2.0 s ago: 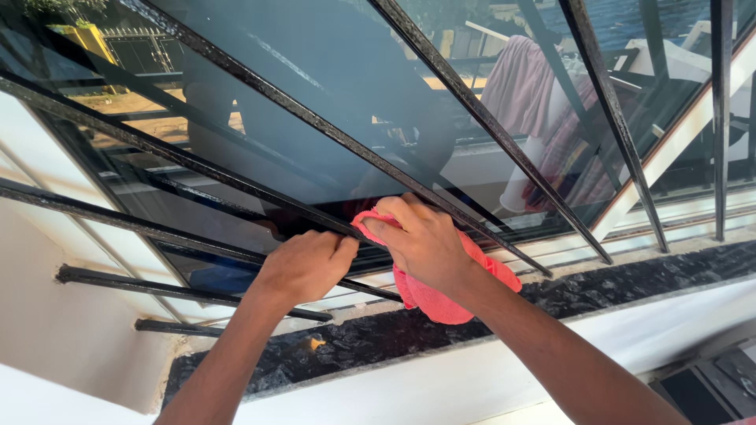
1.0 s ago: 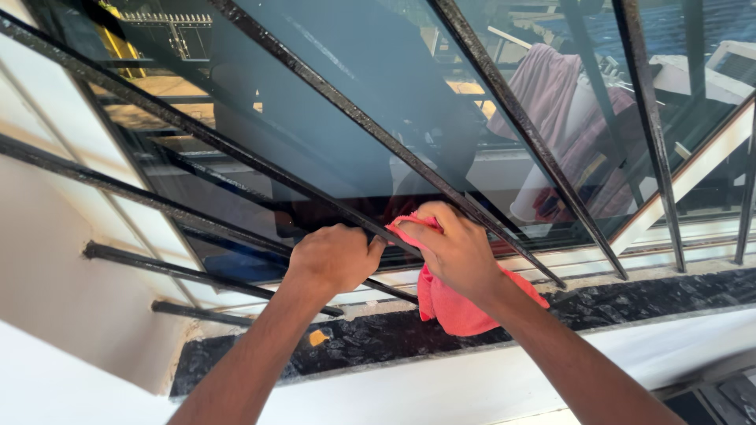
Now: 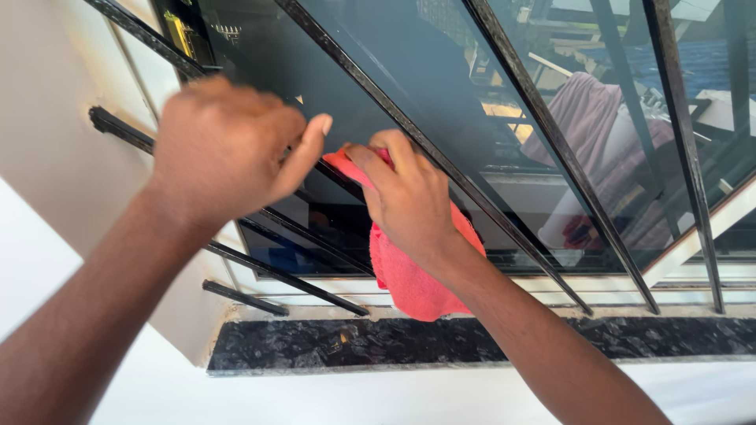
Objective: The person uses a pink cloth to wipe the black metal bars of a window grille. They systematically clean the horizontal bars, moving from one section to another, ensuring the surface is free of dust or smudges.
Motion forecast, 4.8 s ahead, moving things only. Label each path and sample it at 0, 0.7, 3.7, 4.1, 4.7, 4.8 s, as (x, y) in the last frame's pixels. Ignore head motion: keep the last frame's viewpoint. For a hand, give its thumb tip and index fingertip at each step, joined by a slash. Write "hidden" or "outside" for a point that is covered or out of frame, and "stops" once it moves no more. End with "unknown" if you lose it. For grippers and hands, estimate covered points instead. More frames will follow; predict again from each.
pink cloth: (419, 254) (335, 203) (352, 206) (321, 183) (359, 216) (346, 209)
left hand: (320, 126)/(273, 154) (164, 22)/(139, 41) outside/(155, 15) unknown
right hand: (368, 177)/(351, 150) (238, 103)/(217, 74) (272, 109)/(272, 111) (213, 62)/(205, 54) (286, 133)/(280, 126) (268, 119)/(262, 112)

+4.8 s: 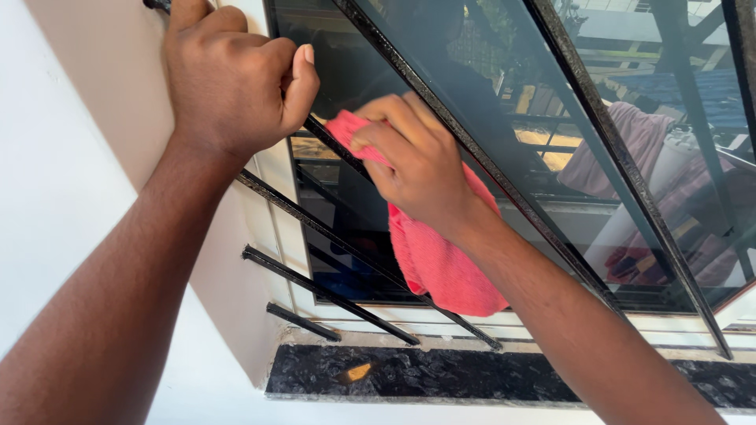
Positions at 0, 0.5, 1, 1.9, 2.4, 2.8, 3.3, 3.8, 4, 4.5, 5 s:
pink cloth: (435, 236) (413, 227) (478, 282) (454, 266) (454, 266) (436, 243) (482, 287) (438, 242) (458, 262) (470, 274) (489, 289)
left hand: (291, 51)/(273, 84) (295, 54)/(273, 91) (295, 52)/(269, 96) (337, 99)/(288, 129) (338, 95)/(293, 123) (341, 106)/(287, 134) (338, 97)/(288, 133) (344, 97)/(298, 123) (343, 98)/(301, 125) (395, 161)/(362, 187) (407, 165)/(362, 186)
right hand: (365, 151)/(364, 145) (332, 121)/(324, 112) (436, 203)/(429, 202) (402, 187)/(397, 184) (391, 183)/(389, 180) (371, 161)/(367, 157) (434, 213)/(430, 211) (371, 157)/(367, 152) (403, 186)/(401, 183) (413, 186)/(411, 189) (442, 216)/(439, 213)

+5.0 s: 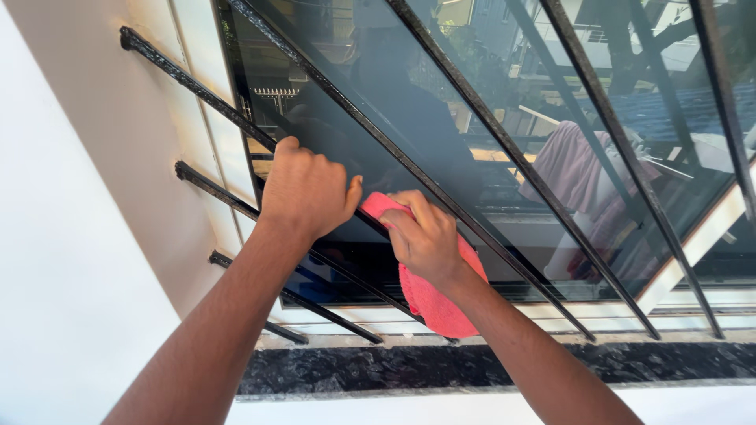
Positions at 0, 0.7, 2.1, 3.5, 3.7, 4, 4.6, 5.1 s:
pink cloth: (435, 281) (434, 275) (458, 301) (485, 319) (468, 306) (456, 295) (452, 291) (496, 320)
left hand: (357, 178)/(319, 199) (353, 192)/(325, 212) (388, 211)/(361, 231) (396, 206)/(362, 227) (397, 207)/(368, 224) (396, 207)/(371, 221) (395, 267)/(353, 235) (399, 266)/(351, 231)
right hand: (391, 221)/(388, 219) (379, 213)/(378, 213) (409, 241)/(410, 240) (446, 264)/(443, 264) (431, 249)/(427, 250) (421, 241)/(418, 242) (414, 233)/(410, 234) (457, 269)/(453, 267)

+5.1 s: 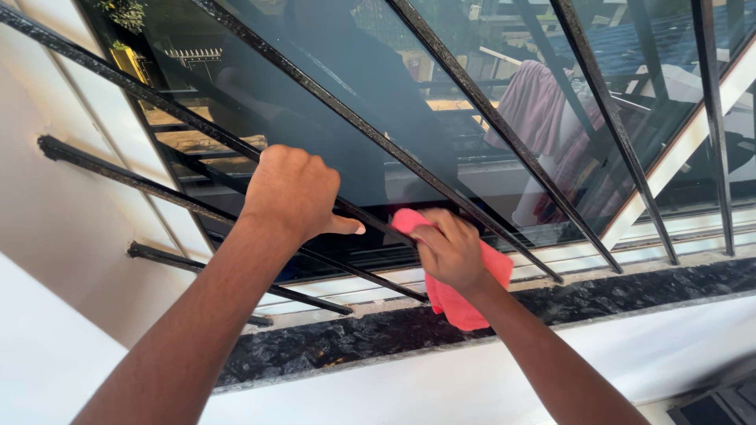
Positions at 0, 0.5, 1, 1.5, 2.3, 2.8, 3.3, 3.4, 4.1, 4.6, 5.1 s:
pink cloth: (463, 280) (452, 275) (481, 290) (465, 276) (478, 280) (479, 283) (499, 292) (492, 289) (499, 289) (494, 295) (447, 294)
left hand: (359, 239)/(301, 209) (381, 255)/(362, 229) (405, 253)/(354, 237) (390, 260)/(362, 230) (390, 248)/(379, 230) (382, 246)/(372, 242) (386, 234)/(380, 229) (388, 225)/(379, 224) (380, 231)/(375, 236) (390, 237)/(389, 235) (360, 252)/(349, 251)
right hand: (421, 234)/(416, 232) (398, 225)/(395, 222) (443, 252)/(436, 245) (409, 232)/(401, 225) (429, 239)/(424, 235) (424, 240)/(423, 238) (450, 244)/(449, 245) (435, 237)/(435, 235) (464, 252)/(460, 250) (456, 279)/(460, 266) (386, 276)/(397, 246)

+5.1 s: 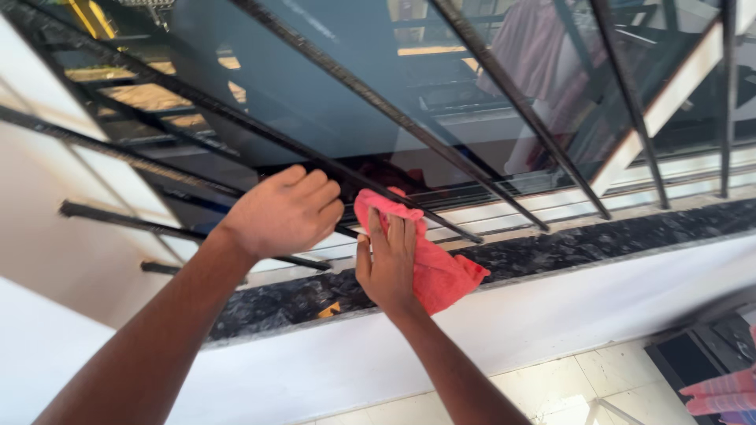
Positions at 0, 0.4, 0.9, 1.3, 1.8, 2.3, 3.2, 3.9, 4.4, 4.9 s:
pink cloth: (425, 254) (408, 241) (422, 238) (438, 239) (434, 240) (430, 238) (446, 243) (427, 238) (372, 219) (380, 220)
left hand: (329, 214)/(317, 214) (314, 206)/(298, 220) (320, 202)/(302, 218) (318, 197)/(299, 217) (320, 196)/(296, 220) (321, 201)/(299, 222) (330, 203)/(303, 230) (326, 213)/(307, 227) (221, 234)/(221, 211) (224, 200)/(185, 217)
right hand: (362, 238)/(372, 206) (324, 233)/(335, 196) (333, 239)/(339, 200) (357, 243)/(362, 207) (348, 245)/(357, 210) (337, 244)/(345, 206) (356, 246)/(371, 205) (341, 251)/(345, 212) (278, 232)/(282, 188) (284, 226)/(292, 183)

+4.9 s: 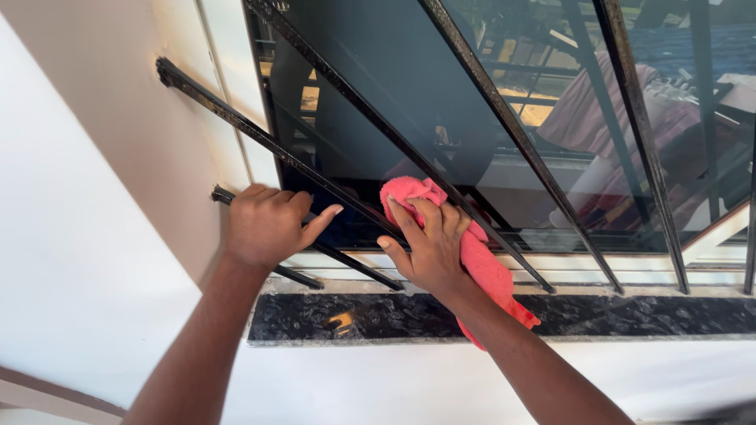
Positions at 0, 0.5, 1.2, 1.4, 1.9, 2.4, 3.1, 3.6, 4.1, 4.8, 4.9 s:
pink cloth: (472, 254) (469, 253) (466, 259) (464, 261) (463, 264) (471, 274) (412, 224) (377, 203) (373, 200) (357, 194) (358, 197)
left hand: (336, 208)/(298, 216) (329, 205)/(296, 220) (352, 240)/(307, 246) (357, 222)/(311, 251) (349, 215)/(310, 249) (351, 222)/(311, 254) (327, 236)/(315, 243) (336, 230)/(326, 199) (336, 236)/(327, 219) (334, 238)/(326, 215) (333, 239)/(329, 213)
right hand: (379, 241)/(393, 202) (372, 237)/(385, 204) (379, 235)/(383, 206) (378, 233)/(380, 203) (382, 238)/(379, 209) (381, 246)/(392, 213) (296, 216)/(312, 156) (260, 194)/(259, 133) (259, 185)/(258, 133) (224, 167)/(235, 81) (230, 175)/(235, 98)

